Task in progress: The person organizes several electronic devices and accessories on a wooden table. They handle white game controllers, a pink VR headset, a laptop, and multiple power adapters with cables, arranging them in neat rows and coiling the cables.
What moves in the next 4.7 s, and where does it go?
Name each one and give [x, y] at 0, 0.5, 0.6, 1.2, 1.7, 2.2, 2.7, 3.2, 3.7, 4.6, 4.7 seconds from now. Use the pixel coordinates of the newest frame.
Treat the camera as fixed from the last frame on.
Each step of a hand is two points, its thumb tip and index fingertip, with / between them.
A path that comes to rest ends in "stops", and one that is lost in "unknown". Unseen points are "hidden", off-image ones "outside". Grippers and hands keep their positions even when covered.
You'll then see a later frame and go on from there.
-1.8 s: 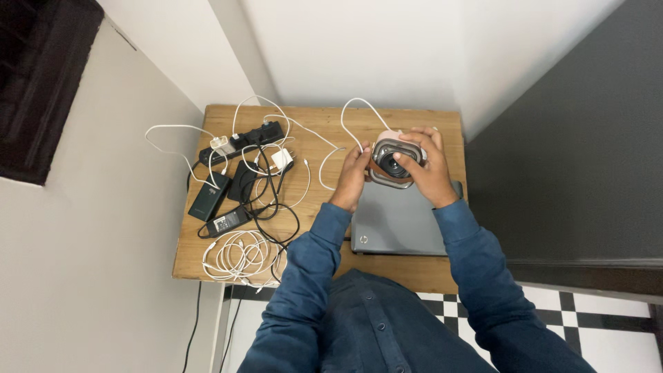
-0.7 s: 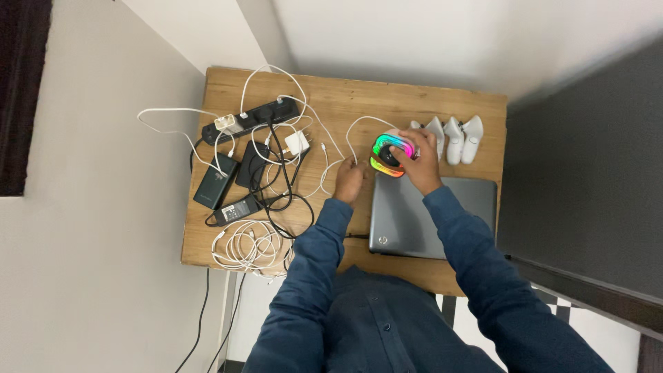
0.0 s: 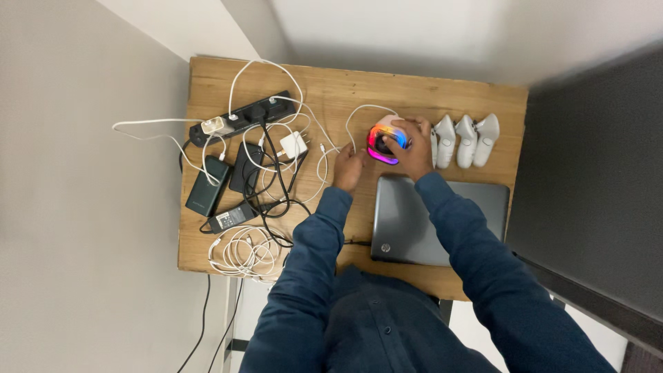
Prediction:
pink speaker with LED ring: [388, 139] [386, 122] [387, 121] [387, 117] [391, 123] [391, 126] [389, 129] [399, 131] stops
left hand: [364, 151]/[364, 146] [362, 134]/[353, 124] [363, 131]/[354, 121] [375, 129]/[370, 116] [377, 139]/[368, 126] [379, 147]/[374, 132] [373, 169]/[373, 156] [342, 181]/[337, 168] [317, 199]/[310, 186] [290, 206]/[279, 194] [290, 204]/[278, 192]
right hand: [387, 141]/[396, 124] [383, 125]/[392, 109] [384, 125]/[393, 108] [380, 135]/[387, 114] [382, 142]/[393, 122] [381, 148]/[393, 125] [379, 151]/[392, 127] [387, 175]/[407, 146] [363, 201]/[377, 175] [308, 217]/[310, 196] [305, 216]/[307, 196]

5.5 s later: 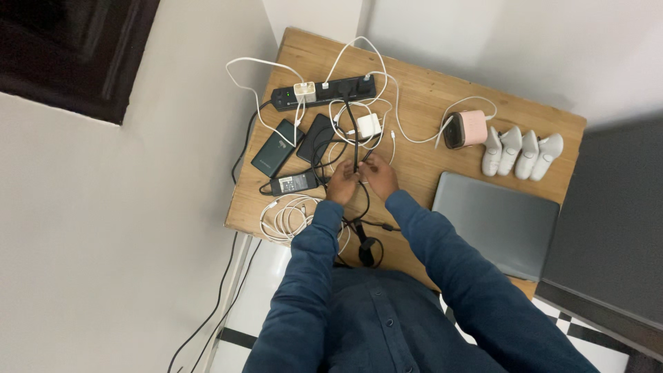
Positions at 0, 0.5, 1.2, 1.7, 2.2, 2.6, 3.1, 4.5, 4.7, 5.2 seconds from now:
white square charger with cable: [368, 125] [368, 125] [368, 125] [368, 125] [368, 125] [360, 118] [374, 129] [465, 181] [465, 177] [462, 173]
left hand: [358, 173]/[352, 159] [335, 165]/[332, 155] [334, 140]/[334, 130] [359, 130]/[352, 119] [355, 134]/[349, 123] [348, 134]/[342, 122] [339, 133]/[333, 123] [423, 124]/[421, 114] [441, 132]/[438, 129] [498, 148]/[501, 145]
right hand: [362, 165]/[364, 157] [364, 172]/[367, 171] [344, 155]/[336, 143] [390, 128]/[390, 123] [379, 122]/[374, 103] [362, 129]/[354, 106] [371, 140]/[369, 117] [486, 167]/[467, 164] [474, 161]/[468, 158] [438, 159]/[439, 141]

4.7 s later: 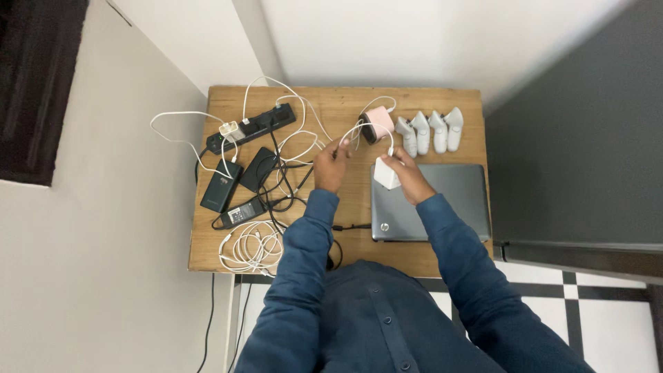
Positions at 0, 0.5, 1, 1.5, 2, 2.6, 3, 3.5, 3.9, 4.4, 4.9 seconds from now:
white square charger with cable: [387, 173] [381, 170] [373, 167] [397, 169] [398, 169] [378, 179] [407, 164] [393, 182] [388, 183] [411, 163] [390, 191]
left hand: [346, 141]/[347, 140] [387, 140]/[394, 137] [351, 156]/[355, 136] [339, 154]/[317, 134] [368, 154]/[368, 142] [371, 147]/[367, 135] [361, 155]/[360, 147] [389, 142]/[394, 137] [377, 136]/[382, 126] [372, 156]/[375, 155] [373, 148]/[383, 144]
right hand: [385, 157]/[382, 156] [363, 164]/[362, 149] [373, 142]/[365, 155] [400, 145]/[392, 161] [395, 154]/[394, 132] [381, 155]/[370, 159] [426, 133]/[404, 148] [390, 167]/[383, 153] [386, 162]/[377, 166] [416, 139]/[400, 140] [381, 180]/[374, 168]

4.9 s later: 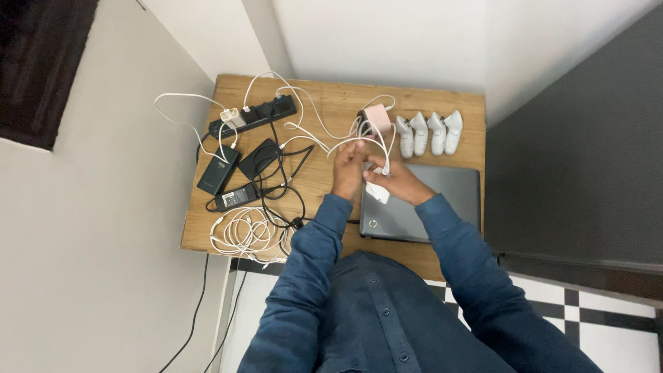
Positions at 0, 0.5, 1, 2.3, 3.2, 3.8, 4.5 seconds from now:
white square charger with cable: [377, 190] [393, 189] [415, 186] [334, 199] [326, 171] [334, 170] [324, 185]
left hand: [361, 145]/[372, 142] [346, 148]/[365, 144] [381, 174]/[356, 149] [327, 207]/[325, 202] [319, 188]/[315, 183] [326, 179]/[324, 181] [300, 189]/[299, 183]
right hand: [365, 176]/[361, 164] [386, 192]/[388, 187] [401, 172]/[401, 171] [329, 189]/[334, 188] [326, 176]/[345, 164] [333, 186]/[350, 169] [326, 196]/[336, 172]

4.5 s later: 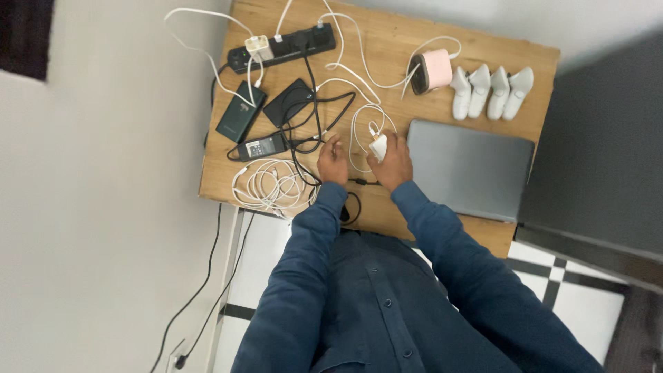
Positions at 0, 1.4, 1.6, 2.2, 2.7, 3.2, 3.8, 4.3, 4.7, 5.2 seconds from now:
black laptop power brick with cable: [262, 147] [257, 148] [263, 147] [266, 152] [257, 152] [273, 123] [353, 97] [375, 97] [377, 99] [386, 96]
left hand: [338, 144]/[337, 136] [239, 164]/[235, 154] [236, 165]/[232, 154] [235, 163]/[232, 151] [218, 158]/[214, 150] [246, 139]/[244, 128] [301, 133]/[299, 117] [318, 151]/[317, 137] [311, 150]/[307, 155] [292, 132]/[283, 136]
right hand: [370, 156]/[386, 131] [268, 172]/[265, 152] [264, 170]/[260, 149] [268, 166]/[258, 142] [259, 166]/[250, 140] [257, 147]/[270, 115] [338, 126]/[340, 105] [384, 117]/[356, 103] [390, 114]/[355, 100] [407, 108]/[369, 100]

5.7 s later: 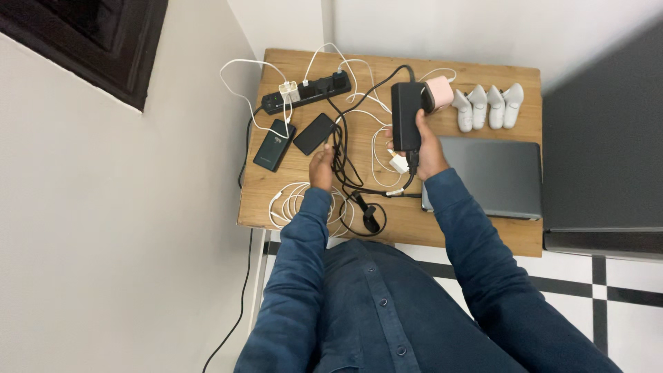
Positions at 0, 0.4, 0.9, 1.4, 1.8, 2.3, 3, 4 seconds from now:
black laptop power brick with cable: [406, 116] [387, 138] [375, 150] [370, 154] [368, 159] [368, 152] [366, 143] [366, 143]
left hand: [327, 145]/[333, 157] [307, 148]/[323, 155] [310, 151]/[316, 153] [320, 152]/[331, 157] [342, 160]/[333, 153] [370, 167]/[350, 150] [377, 174]/[376, 159] [307, 177]/[302, 166]
right hand: [424, 111]/[396, 120] [400, 130]/[378, 139] [379, 148]/[374, 151] [372, 151]/[369, 155] [370, 153]/[374, 155] [370, 156]/[376, 151] [389, 163]/[392, 156] [332, 160]/[330, 152]

